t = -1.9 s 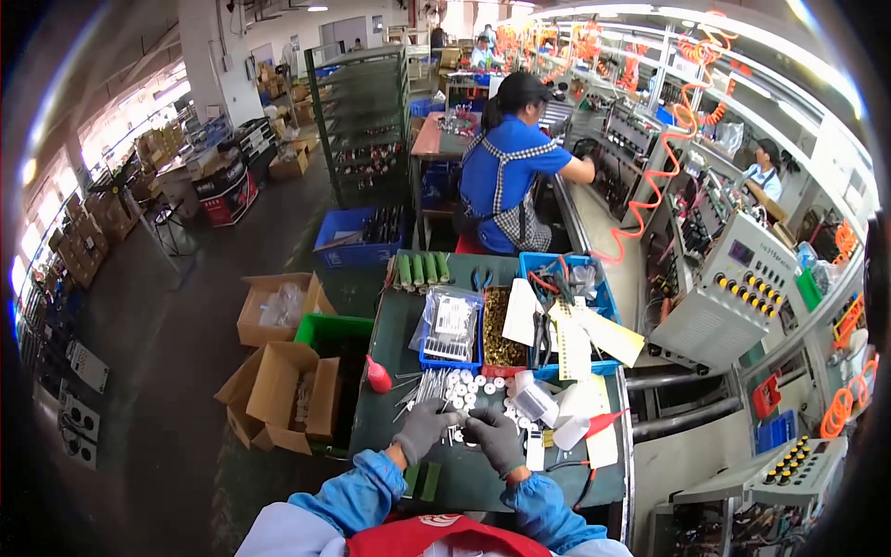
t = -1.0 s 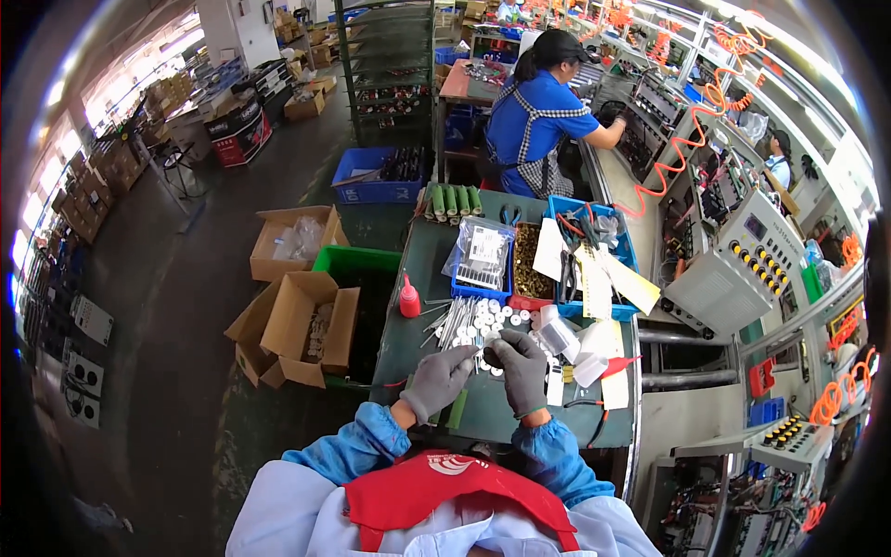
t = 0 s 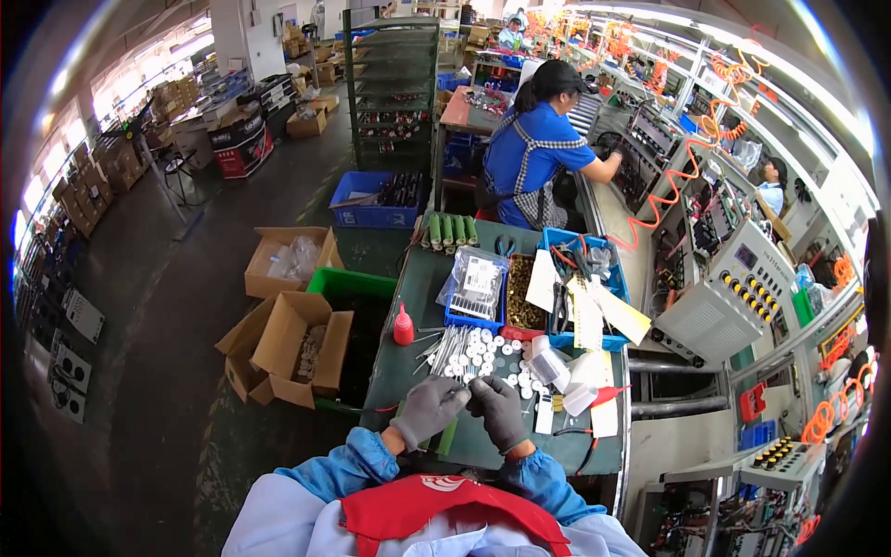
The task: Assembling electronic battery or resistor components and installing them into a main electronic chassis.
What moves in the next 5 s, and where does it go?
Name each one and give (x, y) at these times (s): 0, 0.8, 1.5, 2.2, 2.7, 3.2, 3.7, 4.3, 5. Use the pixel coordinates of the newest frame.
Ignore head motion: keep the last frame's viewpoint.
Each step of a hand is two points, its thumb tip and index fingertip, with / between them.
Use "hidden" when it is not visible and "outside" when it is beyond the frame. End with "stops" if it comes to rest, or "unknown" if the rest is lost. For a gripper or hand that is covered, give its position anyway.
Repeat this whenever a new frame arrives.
long metal bolt with washer: (465, 394) (426, 474) (446, 437) (448, 434) (445, 433) hidden hidden hidden hidden
white ceramic washer: hidden hidden (489, 396) (478, 393) (489, 393) (508, 401) (507, 407) (512, 409) (507, 376)
left hand: (464, 397)/(459, 386) (409, 499)/(419, 492) (439, 453)/(439, 433) (439, 458)/(439, 435) (495, 366)/(492, 358) (496, 366)/(490, 354) (505, 351)/(500, 337) (505, 351)/(497, 341) (497, 358)/(497, 360)
right hand: (480, 381)/(472, 385) (437, 462)/(436, 472) (451, 427)/(459, 430) (475, 395)/(484, 397) (490, 395)/(497, 395) (510, 398)/(513, 405) (508, 403)/(513, 411) (515, 406)/(519, 413) (516, 374)/(510, 370)

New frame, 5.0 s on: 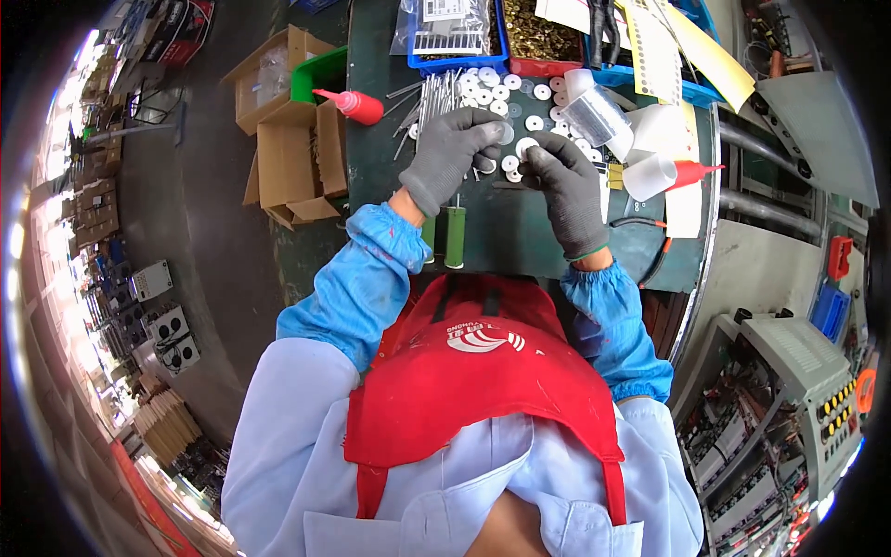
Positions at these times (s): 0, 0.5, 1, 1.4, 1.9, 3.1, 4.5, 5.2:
white ceramic washer: (526, 149) (512, 153) (528, 163) (482, 191) (467, 186) (457, 202) stops
left hand: (499, 126)/(504, 127) (482, 139)/(496, 139) (490, 129)/(496, 126) (458, 270)/(462, 237) (461, 265)/(469, 249) stops
right hand: (537, 150)/(528, 140) (521, 155)/(515, 142) (529, 165)/(527, 164) (482, 187)/(483, 183) (465, 182)/(469, 174) (466, 197)/(457, 187) (518, 134)/(521, 125) (493, 131)/(500, 128)

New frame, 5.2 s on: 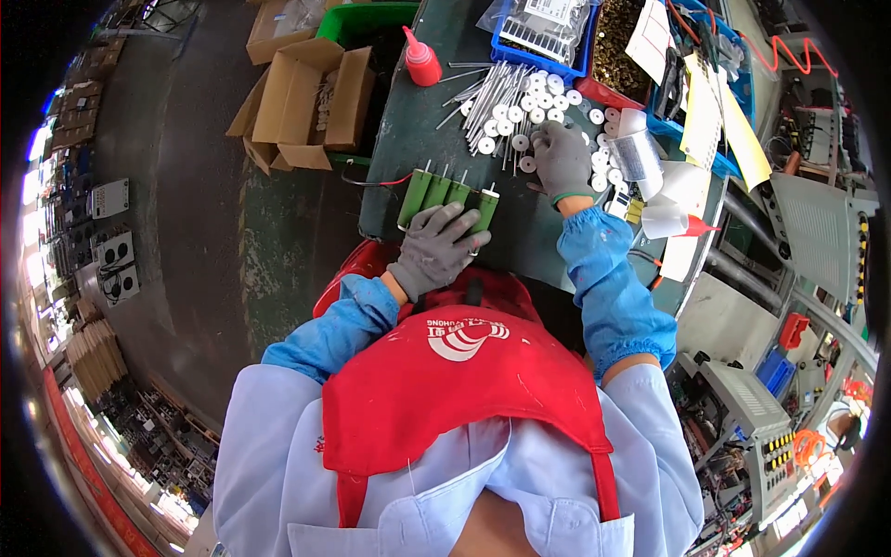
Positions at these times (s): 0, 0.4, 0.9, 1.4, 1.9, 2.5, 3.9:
white ceramic washer: hidden (528, 154) (468, 178) (490, 165) (475, 167) (466, 181) hidden
left hand: (469, 255)/(485, 236) (477, 249)/(483, 218) (457, 192)/(458, 176) (451, 246)/(457, 211) (446, 236)/(459, 224) (443, 239)/(458, 223) (538, 137)/(539, 122)
right hand: (539, 135)/(544, 133) (525, 150)/(531, 147) (483, 189)/(479, 176) (486, 161)/(488, 154) (472, 165)/(475, 159) (476, 179)/(469, 170) (564, 124)/(564, 113)

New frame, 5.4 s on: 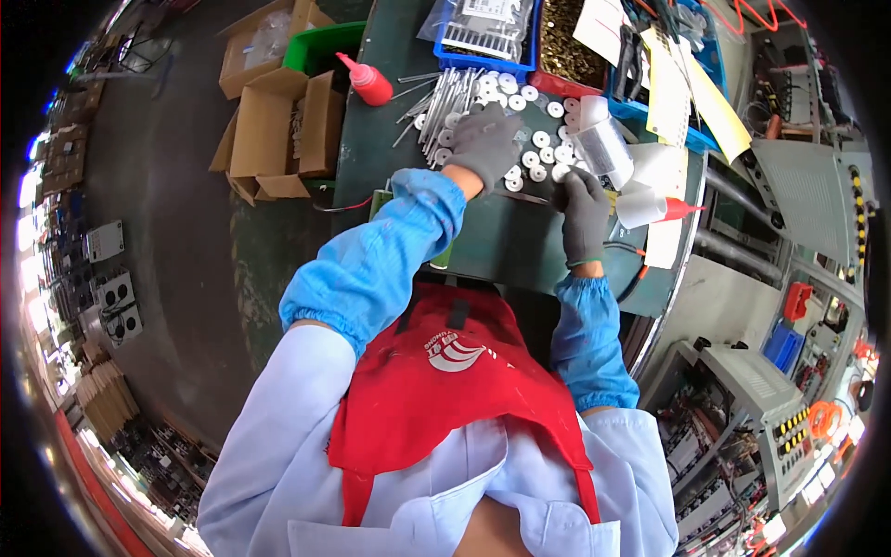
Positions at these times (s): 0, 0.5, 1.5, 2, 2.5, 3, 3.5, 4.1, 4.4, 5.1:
green tubular resistor: hidden hidden (408, 206) (407, 206) (407, 205) (407, 205) (407, 205) (405, 206) (406, 208) (390, 218)
white ceramic washer: (562, 173) (546, 168) (424, 170) (412, 179) (410, 180) (414, 182) (411, 181) (407, 183) stops
left hand: (512, 140)/(513, 126) (515, 155)/(516, 152) (399, 251)/(409, 230) (406, 250)/(414, 231) (406, 250)/(415, 230) (407, 250)/(414, 229) (405, 249)/(413, 230) (404, 251)/(414, 231) (405, 250)/(414, 232) (397, 253)/(407, 229)
right hand: (575, 171)/(565, 169) (553, 176)/(547, 164) (427, 166)/(431, 157) (418, 177)/(422, 170) (421, 178)/(420, 168) (426, 176)/(418, 169) (419, 177)/(417, 175) (412, 179)/(412, 179) (415, 184)/(414, 180) (507, 152)/(514, 140)

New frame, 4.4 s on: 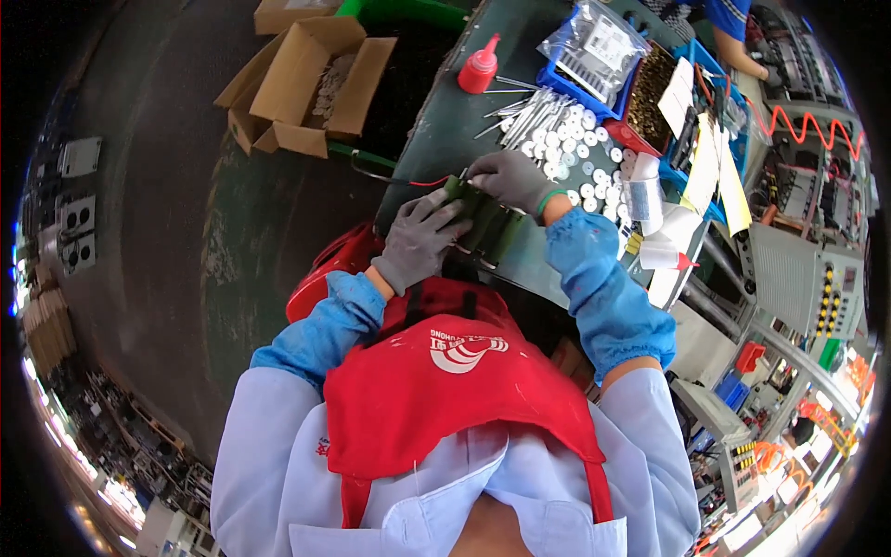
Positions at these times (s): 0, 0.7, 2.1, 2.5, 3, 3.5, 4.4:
white ceramic washer: hidden hidden hidden hidden hidden (571, 157) (517, 159)
left hand: (450, 241)/(467, 226) (445, 243)/(464, 222) (586, 176)/(582, 189) (573, 176)/(567, 188) (564, 146)/(562, 129) (565, 152)/(564, 146) (474, 174)/(481, 159)
right hand: (476, 180)/(471, 175) (557, 174)/(564, 165) (593, 191)/(586, 182) (584, 195)/(579, 181) (595, 198)/(595, 193) (599, 178)/(601, 169) (518, 163)/(514, 149)

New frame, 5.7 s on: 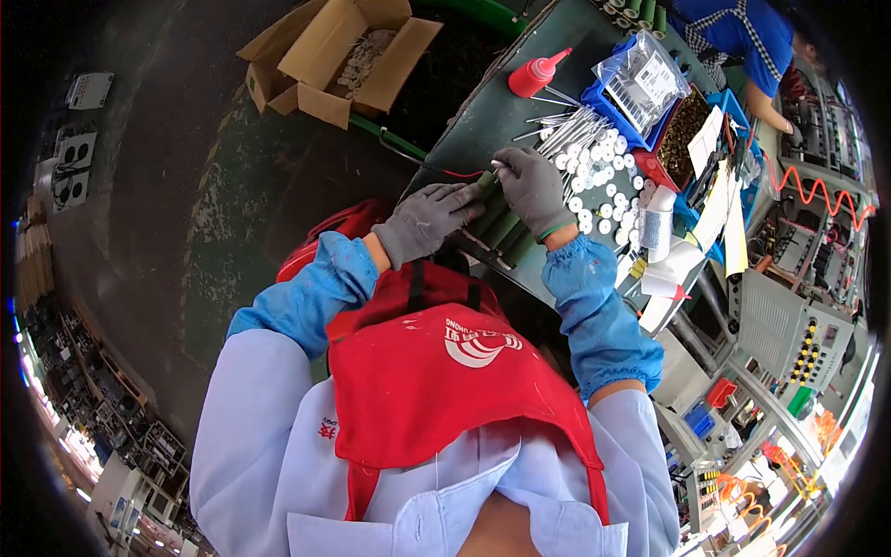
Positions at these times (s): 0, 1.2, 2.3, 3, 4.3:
green tubular resistor: (479, 185) (478, 189) (468, 195) (468, 193) (516, 129)
green tubular resistor: (490, 209) (490, 209) (490, 209) (489, 210) (531, 151)
green tubular resistor: (501, 227) (501, 227) (501, 227) (497, 218) (536, 165)
green tubular resistor: (519, 245) (519, 245) (529, 235) (518, 238) (580, 285)
white ceramic washer: (525, 200) (525, 200) (525, 200) (515, 193) (556, 131)
white ceramic washer: (509, 186) (509, 186) (509, 186) (509, 186) (558, 122)
white ceramic washer: (497, 166) (493, 174) (493, 174) (493, 171) (541, 97)
left hand: (457, 224)/(479, 208) (457, 228)/(480, 210) (501, 263)/(519, 251) (443, 197)/(458, 210) (506, 170)/(528, 153)
right hand: (501, 164)/(498, 157) (526, 173)/(514, 155) (531, 201)/(524, 189) (532, 201)/(520, 188) (580, 212)/(581, 191)

